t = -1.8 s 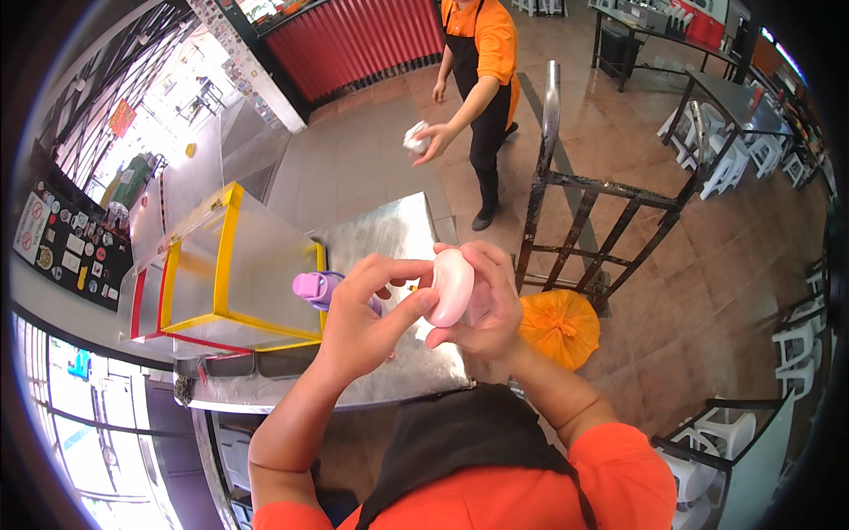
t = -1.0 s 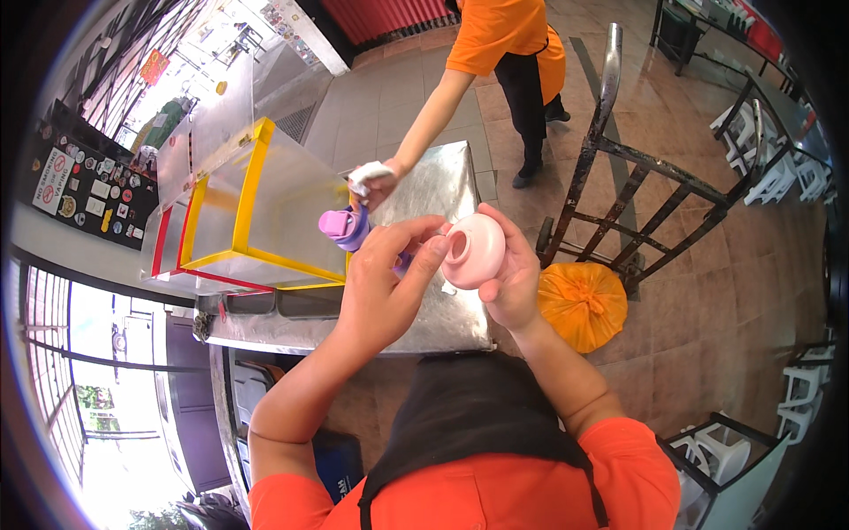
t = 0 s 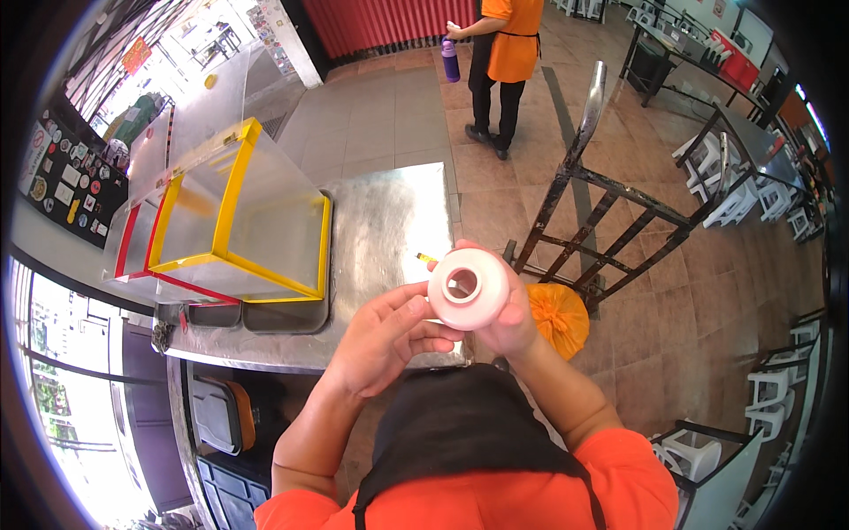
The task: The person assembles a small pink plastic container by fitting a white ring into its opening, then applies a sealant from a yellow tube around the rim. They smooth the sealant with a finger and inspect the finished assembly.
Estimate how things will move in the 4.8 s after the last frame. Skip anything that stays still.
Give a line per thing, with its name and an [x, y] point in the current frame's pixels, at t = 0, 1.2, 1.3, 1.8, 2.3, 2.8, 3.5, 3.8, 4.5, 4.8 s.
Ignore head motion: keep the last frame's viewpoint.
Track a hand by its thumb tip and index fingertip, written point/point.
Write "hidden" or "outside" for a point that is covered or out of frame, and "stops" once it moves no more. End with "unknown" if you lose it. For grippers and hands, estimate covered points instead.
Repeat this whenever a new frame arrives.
pink plastic bottle lid: [468, 289] [432, 307] [430, 306] [430, 309] [433, 304] [433, 302] [430, 298] [430, 297] [424, 303] [423, 304]
left hand: [417, 295]/[444, 288] [423, 324]/[410, 297] [423, 328]/[407, 296] [425, 332]/[405, 296] [428, 325]/[409, 293] [427, 312]/[413, 292] [424, 303]/[410, 287] [423, 300]/[411, 285] [412, 303]/[406, 288] [413, 315]/[404, 289]
right hand: [522, 317]/[456, 246] [449, 321]/[440, 278] [449, 323]/[439, 278] [449, 326]/[440, 278] [446, 317]/[443, 273] [445, 311]/[444, 276] [440, 305]/[441, 273] [441, 303]/[441, 271] [444, 320]/[436, 274] [441, 319]/[434, 275]

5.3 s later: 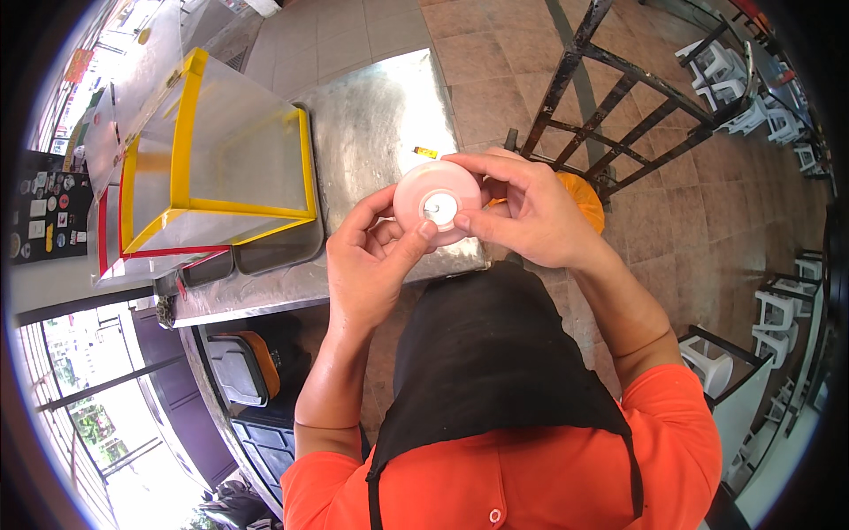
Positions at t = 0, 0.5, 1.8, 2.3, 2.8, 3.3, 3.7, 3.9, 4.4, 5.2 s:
pink plastic bottle lid: [436, 203] [440, 198] [438, 192] [440, 187] [442, 184] [444, 183] [436, 186] [432, 187] [418, 188] [412, 254]
left hand: [427, 223]/[404, 188] [431, 225]/[404, 182] [437, 227]/[406, 182] [443, 221]/[410, 177] [439, 209]/[412, 173] [446, 212]/[413, 173] [438, 205]/[408, 174] [433, 201]/[405, 175] [422, 211]/[385, 179] [424, 281]/[355, 242]
right hand: [463, 222]/[446, 164] [469, 224]/[451, 159] [463, 204]/[449, 157] [453, 204]/[450, 157] [464, 192]/[452, 153] [460, 192]/[455, 154] [448, 193]/[448, 164] [445, 195]/[445, 165] [447, 212]/[430, 152] [459, 282]/[433, 208]

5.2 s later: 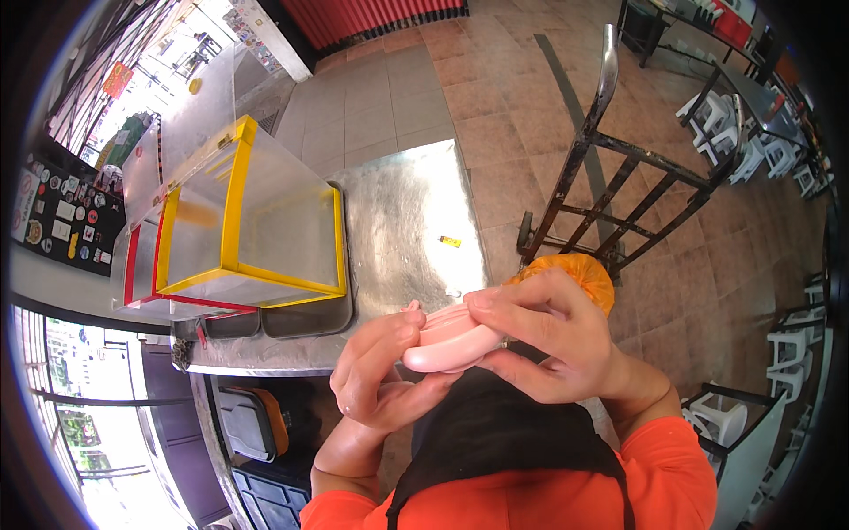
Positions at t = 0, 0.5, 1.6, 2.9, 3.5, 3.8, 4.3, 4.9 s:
pink plastic bottle lid: [452, 339] [450, 349] [448, 320] [427, 323] [430, 330] [429, 307] [437, 295] [446, 295]
left hand: [458, 360]/[409, 329] [459, 366]/[407, 338] [451, 345]/[415, 303] [436, 346]/[391, 304] [435, 356]/[395, 314] [432, 330]/[399, 292] [433, 298]/[415, 277] [439, 291]/[433, 279]
right hand: [487, 361]/[473, 308] [483, 364]/[475, 319] [478, 349]/[469, 284] [455, 350]/[446, 280] [459, 356]/[449, 291] [454, 330]/[445, 276] [449, 301]/[450, 275] [461, 300]/[459, 282]

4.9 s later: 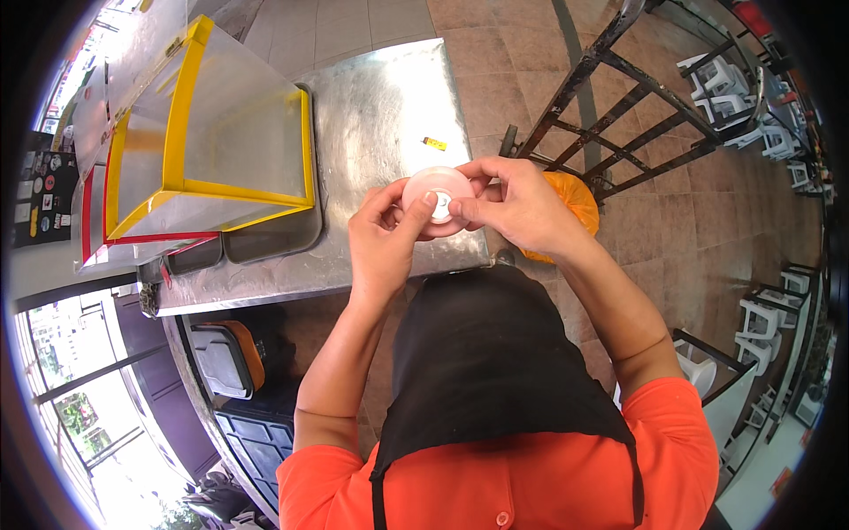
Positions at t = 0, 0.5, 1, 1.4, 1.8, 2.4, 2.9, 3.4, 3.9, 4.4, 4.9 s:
pink plastic bottle lid: [438, 201] [438, 198] [437, 206] [439, 205] [447, 223] [490, 261] [491, 284] [258, 510] outside outside outside
left hand: [431, 196]/[421, 182] [434, 201]/[413, 177] [438, 228]/[398, 185] [445, 232]/[400, 184] [448, 250]/[403, 199] [489, 288]/[431, 229] [491, 303]/[443, 265] [299, 494]/[204, 501] outside outside outside
right hand: [457, 208]/[452, 186] [457, 202]/[454, 179] [466, 237]/[460, 180] [474, 234]/[465, 176] [482, 249]/[475, 190] [522, 287]/[540, 247] [523, 310]/[521, 257] [306, 518]/[232, 523] outside outside outside

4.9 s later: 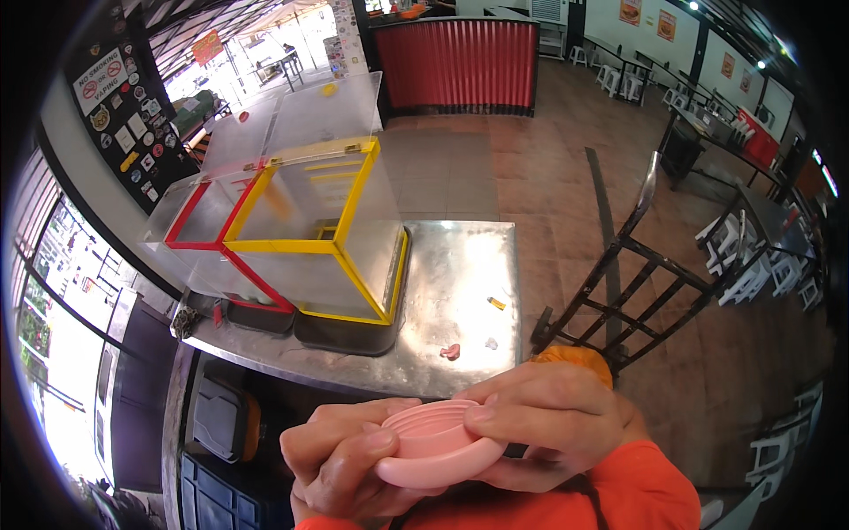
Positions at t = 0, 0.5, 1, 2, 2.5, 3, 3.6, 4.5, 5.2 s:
pink plastic bottle lid: [438, 445] [442, 455] [437, 426] [425, 361] [428, 363] [428, 357] [404, 378] [388, 390] [406, 381]
yellow glue tube: [496, 303] [496, 303] [496, 303] [496, 303] [496, 303] [496, 303] [496, 303] [496, 303] [473, 329]
left hand: [455, 469]/[374, 431] [456, 450]/[389, 453] [459, 438]/[391, 414] [420, 369]/[403, 347] [429, 388]/[399, 344] [436, 403]/[392, 343] [422, 410]/[378, 345] [377, 401]/[378, 371] [372, 410]/[395, 347]
right hand: [464, 458]/[469, 422] [464, 455]/[473, 425] [468, 435]/[464, 387] [438, 379]/[435, 341] [450, 387]/[442, 334] [463, 356]/[446, 328] [451, 375]/[444, 348] [505, 307]/[507, 297] [476, 335]/[466, 330]

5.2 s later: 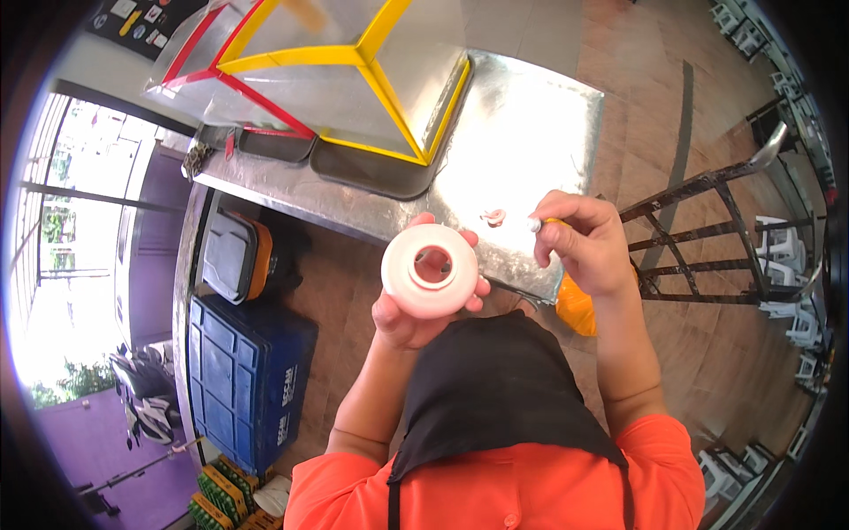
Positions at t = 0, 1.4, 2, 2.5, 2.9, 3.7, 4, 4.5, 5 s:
pink plastic bottle lid: [430, 270] [432, 294] [431, 298] [424, 297] [428, 294] [430, 306] [431, 307] [425, 306] [406, 302]
yellow glue tube: [548, 223] [497, 265] [495, 275] [485, 276] [492, 253] [485, 291] [479, 301] [482, 310] [491, 295]
left hand: [370, 311]/[425, 211] [374, 346]/[456, 210] [372, 345]/[456, 210] [364, 346]/[453, 211] [365, 337]/[457, 214] [344, 332]/[480, 229] [361, 346]/[474, 226] [377, 356]/[447, 218] [405, 376]/[400, 210]
right hand: [545, 229]/[533, 215] [469, 309]/[469, 272] [459, 316]/[466, 274] [450, 307]/[452, 272] [459, 289]/[461, 258] [450, 320]/[449, 288] [444, 323]/[441, 292] [450, 319]/[442, 292] [458, 313]/[457, 283]

